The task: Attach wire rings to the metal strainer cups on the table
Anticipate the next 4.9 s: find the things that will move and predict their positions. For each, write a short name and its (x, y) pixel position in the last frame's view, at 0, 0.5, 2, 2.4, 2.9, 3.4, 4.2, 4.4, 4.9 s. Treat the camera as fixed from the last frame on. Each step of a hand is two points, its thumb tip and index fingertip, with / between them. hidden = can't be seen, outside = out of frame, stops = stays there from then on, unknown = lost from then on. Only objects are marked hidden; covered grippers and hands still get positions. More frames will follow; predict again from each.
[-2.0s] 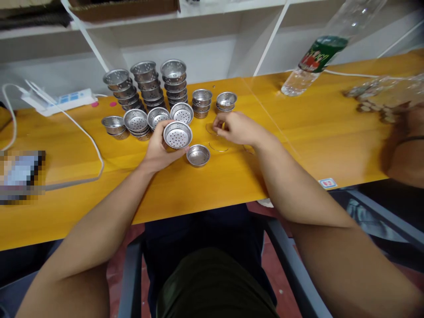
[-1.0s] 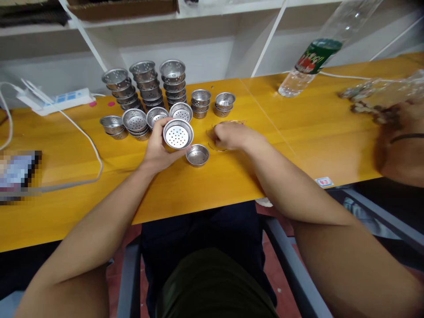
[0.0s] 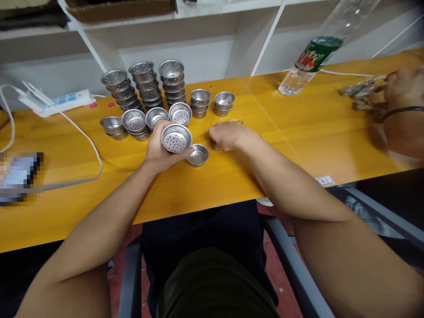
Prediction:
metal strainer cup: (176, 140) (175, 139) (183, 138) (184, 137) (184, 138) (184, 143) (180, 140) stops
thin wire ring: hidden (213, 139) (194, 127) (194, 128) (194, 128) (190, 136) (187, 143) stops
left hand: (194, 156)/(174, 127) (194, 155)/(173, 126) (193, 155)/(181, 130) stops
right hand: (217, 144)/(215, 144) (214, 144)/(214, 143) (193, 133)/(186, 131) (191, 132)/(187, 133) (190, 132)/(186, 130) (189, 138)/(186, 139) (187, 159)/(193, 148) stops

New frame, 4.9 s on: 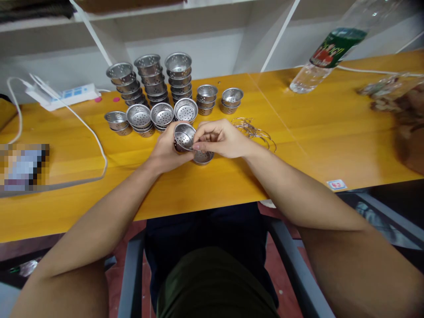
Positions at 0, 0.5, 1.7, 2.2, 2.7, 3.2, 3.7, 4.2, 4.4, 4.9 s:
metal strainer cup: (185, 137) (178, 132) (252, 100) (250, 99) (254, 99) stops
metal strainer cup: (203, 156) (203, 156) (203, 156) (202, 153) (195, 144) (196, 142) (196, 142) (195, 141) (195, 139) (193, 137)
thin wire ring: hidden hidden hidden hidden hidden hidden hidden (220, 132) (225, 118) (216, 115)
left hand: (194, 154)/(188, 126) (198, 145)/(179, 121) (193, 145)/(191, 132) (202, 168)/(202, 141) (194, 156)/(195, 133) (197, 156)/(194, 131) (199, 156)/(193, 131) (199, 155)/(192, 131) (201, 154)/(190, 131) (200, 152)/(189, 130)
right hand: (191, 157)/(196, 146) (193, 145)/(189, 135) (250, 106)/(254, 107) (246, 103)/(243, 102) (225, 129)/(222, 128) (230, 137)/(227, 136) (231, 137)/(226, 137) (222, 134)/(223, 135) (226, 120)/(222, 123) (206, 119)/(205, 115)

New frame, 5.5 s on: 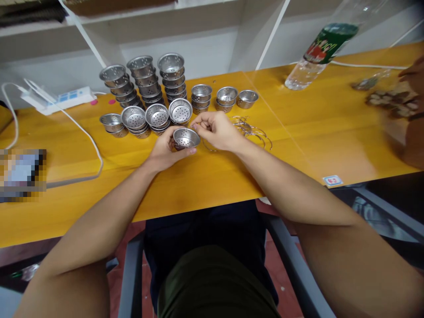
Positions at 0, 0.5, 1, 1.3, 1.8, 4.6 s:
metal strainer cup: (186, 140) (188, 144) (189, 144) (185, 143) (186, 146) (251, 89)
thin wire ring: (196, 126) (189, 134) (190, 135) (191, 140) (191, 142) hidden
left hand: (196, 153)/(186, 132) (204, 154)/(191, 134) (207, 154)/(192, 136) (199, 151)/(190, 143) (199, 158)/(191, 144) (188, 149)/(184, 129)
right hand: (191, 129)/(192, 132) (188, 134)/(184, 136) (188, 131)/(184, 135) (190, 152)/(191, 143) (186, 152)/(193, 143) (243, 98)/(250, 93)

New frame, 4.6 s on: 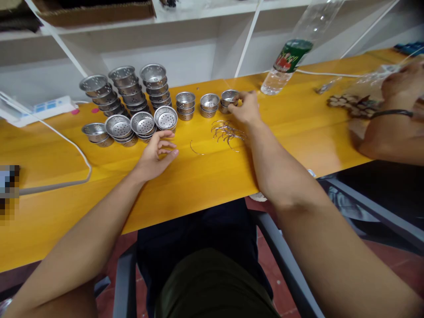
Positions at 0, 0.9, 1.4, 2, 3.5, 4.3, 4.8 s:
metal strainer cup: (185, 99) (185, 99) (185, 99) (185, 99) (180, 135) (183, 140) (183, 141)
metal strainer cup: (185, 110) (185, 110) (185, 110) (185, 110) (172, 142) (176, 146) (175, 147)
metal strainer cup: (185, 117) (185, 117) (185, 117) (185, 117) (165, 150) (169, 152) (169, 153)
left hand: (176, 155)/(171, 136) (178, 155)/(174, 140) (178, 155)/(175, 140) (178, 155)/(174, 141) (187, 159)/(172, 138) (189, 165)/(181, 148) (188, 166)/(182, 151)
right hand: (225, 105)/(231, 100) (202, 106)/(208, 109) (209, 98)/(206, 103) (198, 109)/(195, 98) (168, 153)/(168, 131) (172, 153)/(172, 137) (173, 156)/(172, 138)

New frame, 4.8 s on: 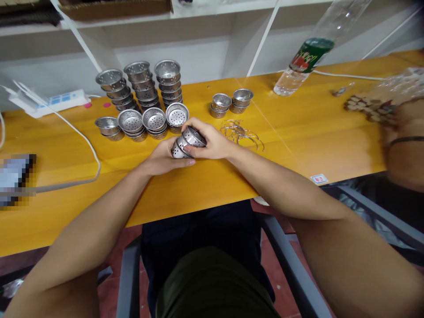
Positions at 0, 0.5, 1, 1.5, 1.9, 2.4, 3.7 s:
metal strainer cup: (195, 137) (200, 134) (219, 108) (190, 135) (195, 140) (207, 118) (205, 119)
metal strainer cup: (186, 143) (188, 145) (212, 116) (182, 143) (183, 146) (179, 137) (170, 138)
metal strainer cup: (178, 149) (178, 153) (184, 151) (178, 151) (177, 153) (187, 155) (187, 155)
left hand: (198, 163)/(191, 148) (195, 164)/(191, 151) (186, 165)/(186, 140) (197, 162)/(185, 128) (199, 162)/(189, 139) (190, 153)/(174, 126) (187, 152)/(170, 127)
right hand: (183, 153)/(182, 134) (191, 153)/(181, 127) (205, 113)/(209, 101) (175, 145)/(179, 127) (179, 156)/(176, 130) (197, 128)/(201, 103) (212, 149)/(208, 148)

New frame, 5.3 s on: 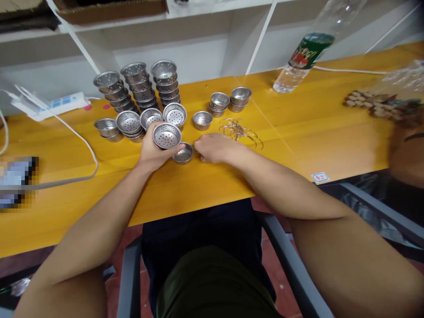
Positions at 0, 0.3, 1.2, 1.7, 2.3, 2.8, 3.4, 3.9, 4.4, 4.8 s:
metal strainer cup: (167, 136) (167, 136) (177, 138) (178, 139) (174, 140) (172, 138) (172, 140) (168, 135) (170, 137) (208, 87)
thin wire ring: hidden (199, 146) (187, 126) (186, 127) (180, 135) (179, 141) (179, 141) hidden hidden hidden
left hand: (187, 150)/(166, 127) (187, 150)/(165, 126) (188, 154)/(174, 128) (190, 155)/(176, 127) (189, 153)/(176, 129) (192, 154)/(175, 128) (190, 152)/(177, 131) (184, 146)/(167, 124) (186, 153)/(170, 125) (185, 149)/(178, 132)

